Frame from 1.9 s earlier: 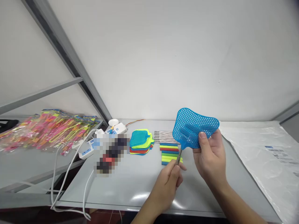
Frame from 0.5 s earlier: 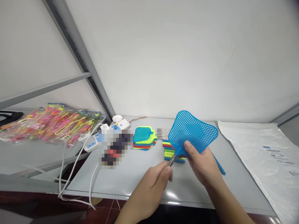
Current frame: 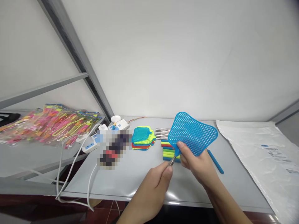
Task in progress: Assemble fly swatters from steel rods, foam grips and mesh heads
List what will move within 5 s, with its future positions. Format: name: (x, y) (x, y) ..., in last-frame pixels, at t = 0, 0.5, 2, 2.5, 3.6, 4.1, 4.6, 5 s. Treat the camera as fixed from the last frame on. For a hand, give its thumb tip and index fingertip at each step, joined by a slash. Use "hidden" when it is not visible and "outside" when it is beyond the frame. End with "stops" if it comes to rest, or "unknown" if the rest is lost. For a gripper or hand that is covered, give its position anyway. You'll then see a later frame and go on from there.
blue fly swatter with telescopic steel handle: (176, 153) (177, 150) (205, 143) (211, 133) (216, 136) (216, 138) (215, 139) (213, 142)
left hand: (173, 167)/(170, 182) (175, 160)/(179, 171) (187, 163)/(184, 177) (185, 157)/(178, 169) (154, 165)/(148, 177) (159, 160)/(159, 171) (153, 163)/(153, 175) (146, 162)/(147, 167)
right hand: (180, 143)/(189, 155) (175, 147)/(173, 154) (214, 129)/(207, 137) (218, 123)/(213, 131) (218, 132)/(208, 136) (198, 138)/(195, 144) (201, 140)/(199, 145) (199, 143)/(196, 145)

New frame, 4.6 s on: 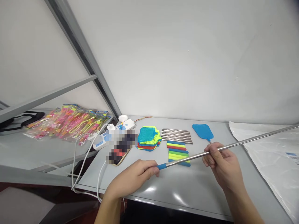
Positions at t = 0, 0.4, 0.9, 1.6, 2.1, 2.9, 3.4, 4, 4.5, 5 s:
blue fly swatter with telescopic steel handle: (227, 147) (222, 151) (222, 153) (221, 153) (215, 157) (199, 153) (188, 160) (183, 140) (264, 133) (237, 139)
blue fly swatter with telescopic steel handle: (210, 141) (210, 141) (210, 141) (210, 141) (210, 141) (210, 141) (210, 141) (210, 141) (210, 141) (216, 142)
left hand: (157, 167)/(157, 179) (150, 165)/(151, 169) (163, 167)/(165, 171) (139, 168)/(141, 170) (146, 167)/(148, 170) (154, 163)/(158, 171) (149, 165)/(152, 173) (165, 160)/(171, 162) (230, 174)/(236, 179) (223, 165)/(226, 165)
right hand: (210, 146)/(208, 151) (208, 149)/(204, 150) (192, 157)/(187, 154) (224, 148)/(210, 150) (239, 145)/(228, 146) (199, 153)/(189, 150) (204, 149)/(203, 149) (200, 150)/(194, 141) (246, 146)/(239, 153) (233, 148)/(231, 154)

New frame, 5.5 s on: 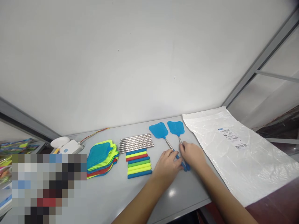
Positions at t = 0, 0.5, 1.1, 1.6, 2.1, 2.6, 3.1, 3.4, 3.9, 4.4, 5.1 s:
blue fly swatter with telescopic steel handle: (180, 139) (178, 139) (159, 150) stops
blue fly swatter with telescopic steel handle: (168, 142) (167, 142) (160, 147) stops
telescopic steel rod: hidden hidden hidden (136, 139) (132, 130) (161, 146) (162, 167) (161, 172) (127, 172) (112, 188) (107, 196)
blue foam grip: (140, 174) (140, 174) (140, 174) (140, 174) (139, 181) (141, 182) (119, 203) (123, 195) (128, 189) (126, 192) (101, 209)
left hand: (183, 168)/(182, 160) (184, 169)/(182, 158) (153, 163)/(152, 158) (122, 183)/(124, 182) (125, 190)/(124, 184) (129, 195)/(128, 188) (113, 202)/(114, 197) (126, 194)/(124, 192) (130, 189)/(129, 188) (128, 190)/(129, 179) (77, 196)/(104, 189)
right hand: (181, 144)/(184, 150) (181, 144)/(184, 150) (171, 146)/(176, 151) (131, 140)/(134, 140) (130, 132)/(132, 131) (154, 147)/(156, 149) (155, 161)/(155, 174) (155, 164)/(151, 180) (126, 162)/(122, 183) (103, 187)/(100, 190) (126, 160)/(112, 201)

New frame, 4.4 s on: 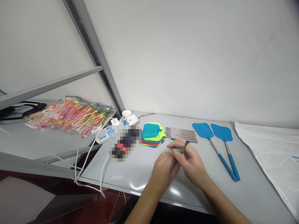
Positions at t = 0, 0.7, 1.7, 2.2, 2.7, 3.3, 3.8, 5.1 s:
telescopic steel rod: (182, 152) (189, 154) (167, 160) (164, 150) (133, 150) (151, 153) (169, 148) (171, 159)
blue foam grip: (174, 164) (167, 164) (154, 165) (166, 171) (143, 174) (151, 174) hidden hidden
blue mesh swatter head: (151, 131) (151, 131) (151, 131) (151, 131) (149, 132) (167, 127) (192, 126) (188, 131)
left hand: (180, 162)/(181, 155) (150, 147)/(165, 152) (144, 142)/(156, 150) (166, 152)/(171, 165) (136, 152)/(142, 156) (148, 150)/(153, 170) (169, 152)/(177, 153) (170, 159)/(172, 175)
right hand: (174, 149)/(171, 150) (207, 134)/(199, 158) (171, 148)/(169, 169) (160, 131)/(154, 141) (143, 143)/(145, 133) (169, 137)/(171, 130) (202, 132)/(202, 123) (197, 137)/(196, 130)

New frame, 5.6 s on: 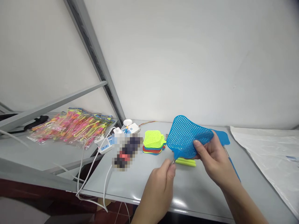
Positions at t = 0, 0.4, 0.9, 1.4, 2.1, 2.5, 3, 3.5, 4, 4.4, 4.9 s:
telescopic steel rod: (172, 164) (166, 159) (167, 161) (170, 153) (157, 138) (128, 128) (138, 118) (123, 117) (142, 123) (164, 140) (178, 155)
blue foam grip: hidden (177, 171) (183, 172) (200, 170) (208, 170) (218, 172) (210, 172) (204, 163) (207, 165) (206, 171) (207, 174)
blue mesh swatter head: (188, 137) (146, 132) (136, 138) (126, 124) (103, 103) (39, 73) (59, 44) (73, 63) (82, 77) (120, 105) (138, 128)
left hand: (174, 165)/(173, 179) (161, 155)/(172, 154) (155, 146)/(162, 156) (167, 146)/(176, 149) (162, 137)/(171, 140) (108, 117)/(122, 121) (154, 122)/(160, 131) (129, 116)/(142, 126) (166, 130)/(175, 127) (172, 139)/(179, 145) (155, 135)/(164, 142)
right hand: (196, 141)/(195, 136) (174, 166)/(171, 162) (179, 173)/(173, 170) (192, 169)/(191, 173) (199, 166)/(202, 174) (209, 169)/(213, 177) (202, 168)/(202, 174) (206, 166)/(209, 173) (206, 167)/(211, 175) (205, 172)/(208, 180) (205, 176)/(210, 184)

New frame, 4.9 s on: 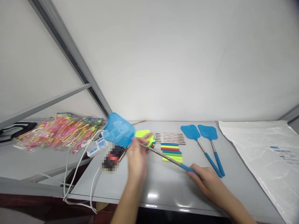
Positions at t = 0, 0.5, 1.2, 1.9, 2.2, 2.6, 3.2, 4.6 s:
telescopic steel rod: (160, 154) (161, 160) (163, 154) (211, 139) (210, 139) (205, 139) (206, 141) (208, 142)
blue foam grip: (190, 170) (184, 175) (176, 166) (218, 157) (216, 150) (211, 148) (214, 156) (215, 156)
blue mesh swatter head: (119, 131) (132, 139) (140, 135) (199, 122) (201, 125) (198, 126) (199, 127) (202, 128)
left hand: (135, 137)/(145, 143) (135, 144)/(140, 137) (147, 140)/(153, 138) (191, 155)/(194, 152) (193, 164)/(196, 165) (192, 164)/(195, 166) (190, 163)/(194, 166) (218, 170)/(222, 164)
right hand: (188, 173)/(193, 180) (184, 178)/(189, 186) (175, 167)/(174, 168) (220, 156)/(218, 159) (216, 149)/(215, 150) (212, 149)/(213, 152) (228, 154)/(224, 156) (224, 171)/(221, 172)

